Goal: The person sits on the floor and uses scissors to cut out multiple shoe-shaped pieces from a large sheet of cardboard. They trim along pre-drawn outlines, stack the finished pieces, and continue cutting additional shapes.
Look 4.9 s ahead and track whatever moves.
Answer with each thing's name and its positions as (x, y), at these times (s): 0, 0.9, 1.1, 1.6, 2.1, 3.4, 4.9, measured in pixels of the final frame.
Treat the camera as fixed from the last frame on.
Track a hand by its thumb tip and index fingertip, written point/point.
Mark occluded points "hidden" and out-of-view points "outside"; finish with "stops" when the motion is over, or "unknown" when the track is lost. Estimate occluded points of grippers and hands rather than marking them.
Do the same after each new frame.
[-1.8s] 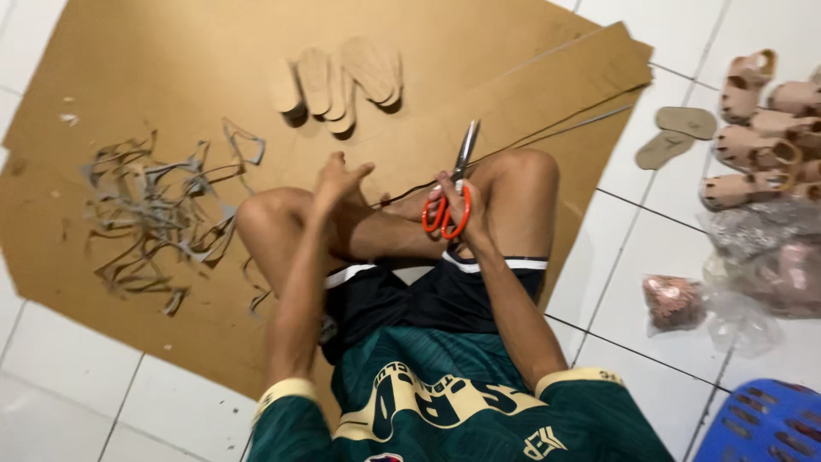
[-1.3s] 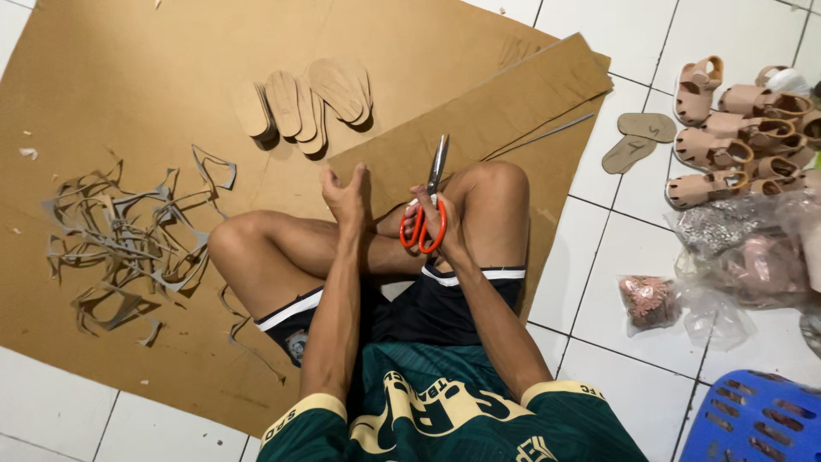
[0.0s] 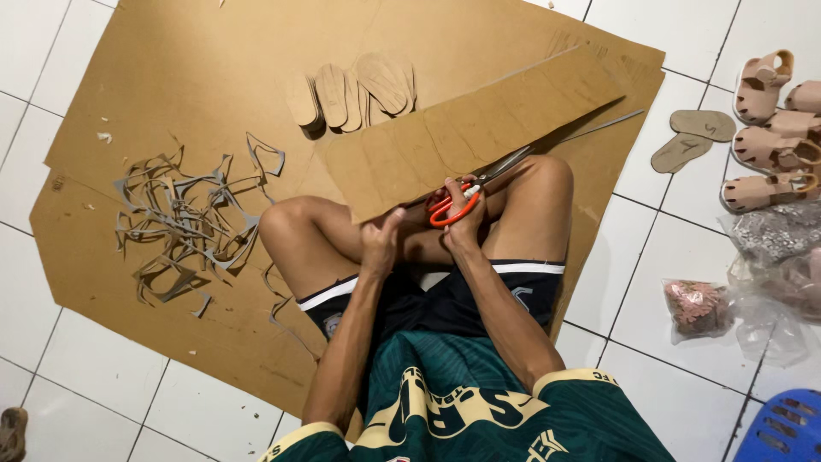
orange-handled scissors: (472, 189) (436, 251) (432, 226) (431, 222) (432, 224) (433, 207) (435, 225)
long cardboard strip with traced outlines: (471, 132) (456, 119) (451, 127) (451, 134) (452, 140) (475, 138) (516, 128)
left hand: (388, 204)/(381, 185) (343, 167)/(339, 145) (341, 176)/(339, 150) (343, 183)/(343, 156) (348, 187)/(344, 164) (356, 190)/(353, 172) (371, 171)/(365, 147)
right hand: (449, 175)/(461, 173) (438, 247)/(423, 257) (425, 227)/(414, 223) (422, 227)/(417, 227) (421, 228)/(419, 230) (418, 208)/(412, 208) (421, 231)/(416, 220)

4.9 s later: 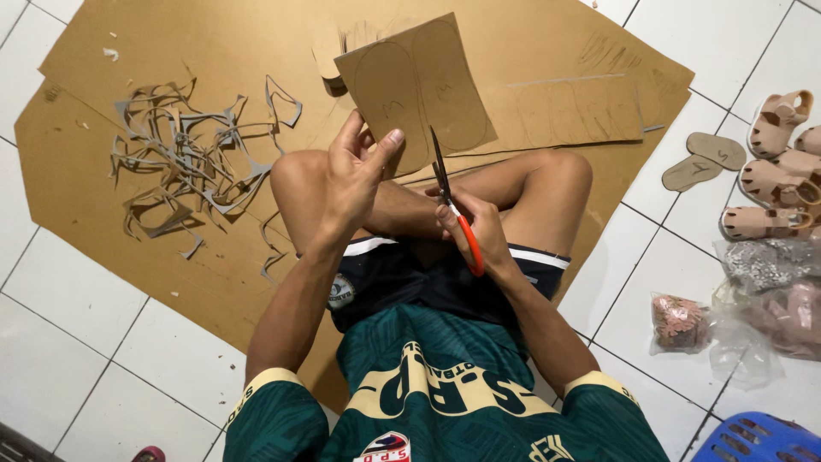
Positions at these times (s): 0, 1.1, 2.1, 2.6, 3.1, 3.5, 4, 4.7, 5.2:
orange-handled scissors: (450, 203) (461, 211) (464, 209) (469, 214) (471, 215) (469, 217) (465, 203) (466, 205) (466, 210)
cardboard insole piece marked 3: (387, 105) (417, 138) (420, 158) (427, 163) (433, 175) (431, 179) (434, 192) (436, 201) (428, 207)
small cardboard rectangle with traced outline: (454, 87) (477, 120) (479, 128) (485, 131) (485, 140) (482, 148) (487, 154) (489, 164) (490, 174)
left hand: (397, 135)/(394, 110) (419, 149)/(410, 115) (424, 148)/(414, 126) (432, 153)/(421, 133) (435, 147)/(431, 119) (434, 153)/(431, 126) (439, 166)/(438, 140) (444, 175)/(446, 148) (445, 179)/(433, 122)
right hand: (437, 206)/(430, 195) (442, 208)/(441, 220) (443, 205)/(440, 209) (452, 204)/(446, 211) (446, 203)/(443, 203) (445, 211)/(442, 211) (444, 205)/(446, 204) (454, 203)/(451, 202) (452, 211)/(453, 216)

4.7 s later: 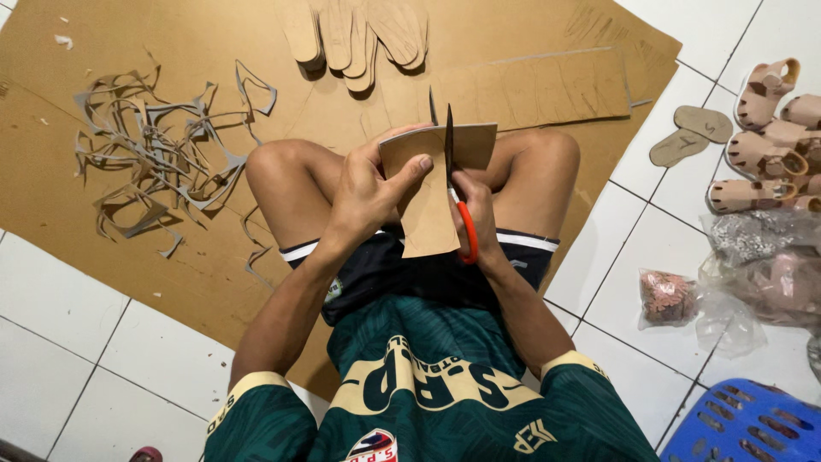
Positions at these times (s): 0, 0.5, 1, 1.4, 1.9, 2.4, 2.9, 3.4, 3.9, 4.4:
orange-handled scissors: (453, 189) (452, 194) (453, 194) (454, 199) (436, 169) (438, 164) (446, 168) (451, 172) (442, 167) (442, 167)
cardboard insole piece marked 3: (421, 187) (413, 193) (407, 193) (394, 185) (380, 133) (379, 144) (382, 143) (382, 136) (370, 129) (372, 135)
small cardboard rectangle with traced outline: (473, 146) (475, 156) (473, 161) (466, 167) (449, 135) (453, 140) (458, 149) stops
left hand: (428, 160)/(429, 131) (428, 164)/(413, 104) (427, 168)/(416, 98) (399, 163)/(398, 103) (395, 136)/(421, 134) (400, 150)/(424, 146) (402, 145)/(414, 131) (400, 140)/(403, 118) (400, 127)/(380, 89) (407, 135)/(391, 105)
right hand: (440, 188)/(437, 186) (439, 196)/(439, 201) (439, 196)/(440, 206) (442, 201)/(440, 208) (419, 167)/(417, 165) (424, 168)/(423, 169) (428, 173)/(431, 179) (434, 176)/(432, 175) (424, 174)/(423, 162) (420, 171)/(427, 164)

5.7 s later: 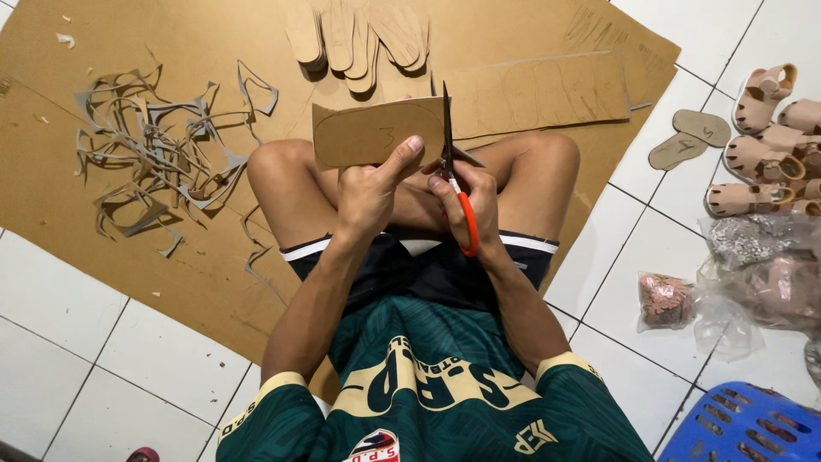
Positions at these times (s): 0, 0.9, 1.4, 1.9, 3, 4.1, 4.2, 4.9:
cardboard insole piece marked 3: (378, 132) (382, 118) (381, 110) (381, 111) (389, 106) (396, 114) (397, 117) (407, 139)
left hand: (414, 140)/(410, 109) (414, 132)/(417, 130) (414, 132)/(415, 129) (415, 132)/(416, 132) (413, 128)/(412, 122) (412, 130)/(408, 113) (414, 130)/(408, 109) (410, 135)/(404, 100)

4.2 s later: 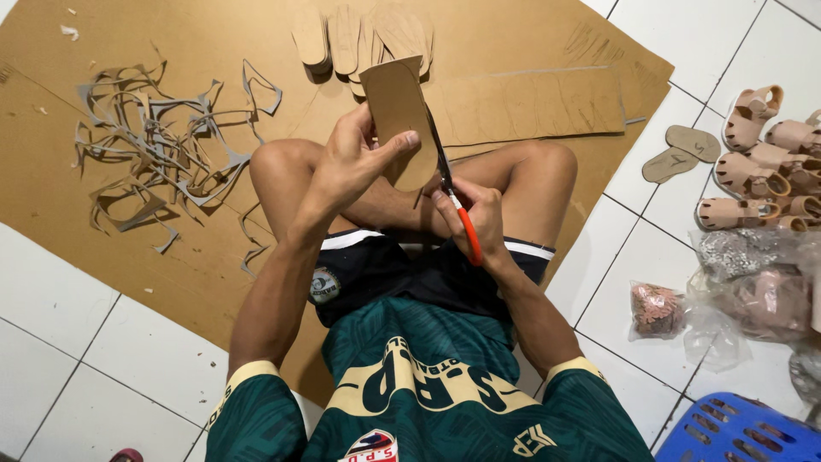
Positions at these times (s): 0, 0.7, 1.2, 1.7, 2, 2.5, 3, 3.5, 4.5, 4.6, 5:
cardboard insole piece marked 3: (400, 122) (409, 143) (415, 147) (421, 165) (423, 169) (427, 183) (425, 192) (422, 199) (410, 198) (407, 197) (401, 177)
left hand: (416, 135)/(411, 115) (412, 140)/(407, 105) (417, 145)/(417, 115) (419, 138)/(419, 115) (420, 142)/(420, 119) (425, 149)/(428, 137) (427, 157)/(435, 148) (429, 163)/(434, 157) (430, 164)/(433, 164) (430, 165)/(433, 165) (410, 137)/(418, 123)
right hand: (436, 193)/(434, 191) (431, 191)/(428, 189) (438, 193)/(434, 187) (442, 187)/(432, 176) (444, 190)/(430, 178) (440, 190)/(429, 170) (439, 191)/(431, 179) (442, 192)/(433, 179) (440, 199)/(434, 191) (439, 200)/(433, 195) (442, 196)/(437, 199)

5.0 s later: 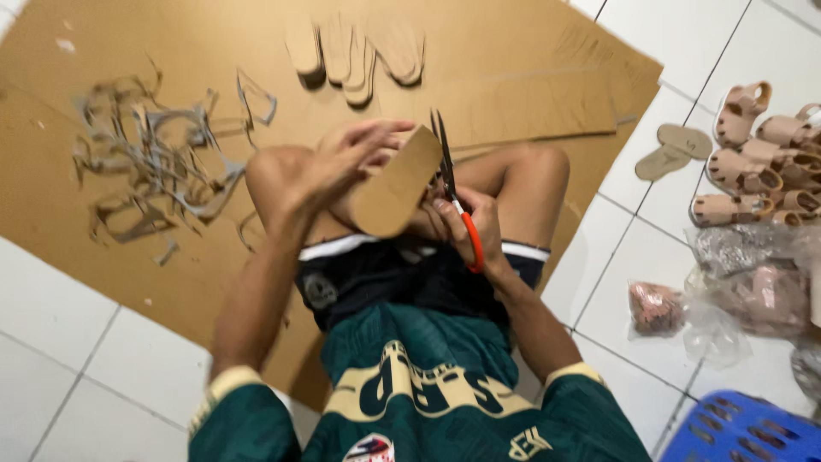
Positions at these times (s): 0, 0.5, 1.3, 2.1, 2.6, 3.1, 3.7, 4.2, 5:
orange-handled scissors: (453, 196) (431, 180) (433, 177) (440, 182) (438, 190) (437, 189) (452, 185) (439, 188) (444, 193)
cardboard insole piece marked 3: (396, 182) (368, 152) (372, 163) (371, 157) (364, 163) stops
left hand: (404, 143)/(411, 129) (399, 136)/(381, 110) (407, 152)/(387, 121) (405, 153)/(394, 117) (398, 154)/(387, 120) (401, 156)/(389, 123) (403, 158)/(398, 124) stops
right hand: (437, 200)/(433, 203) (412, 182)/(408, 166) (418, 182)/(412, 171) (426, 185)/(420, 181) (419, 197)/(418, 180) (413, 194)/(414, 178) (428, 184)/(423, 179) (419, 194)/(421, 184) (423, 194)/(419, 186)

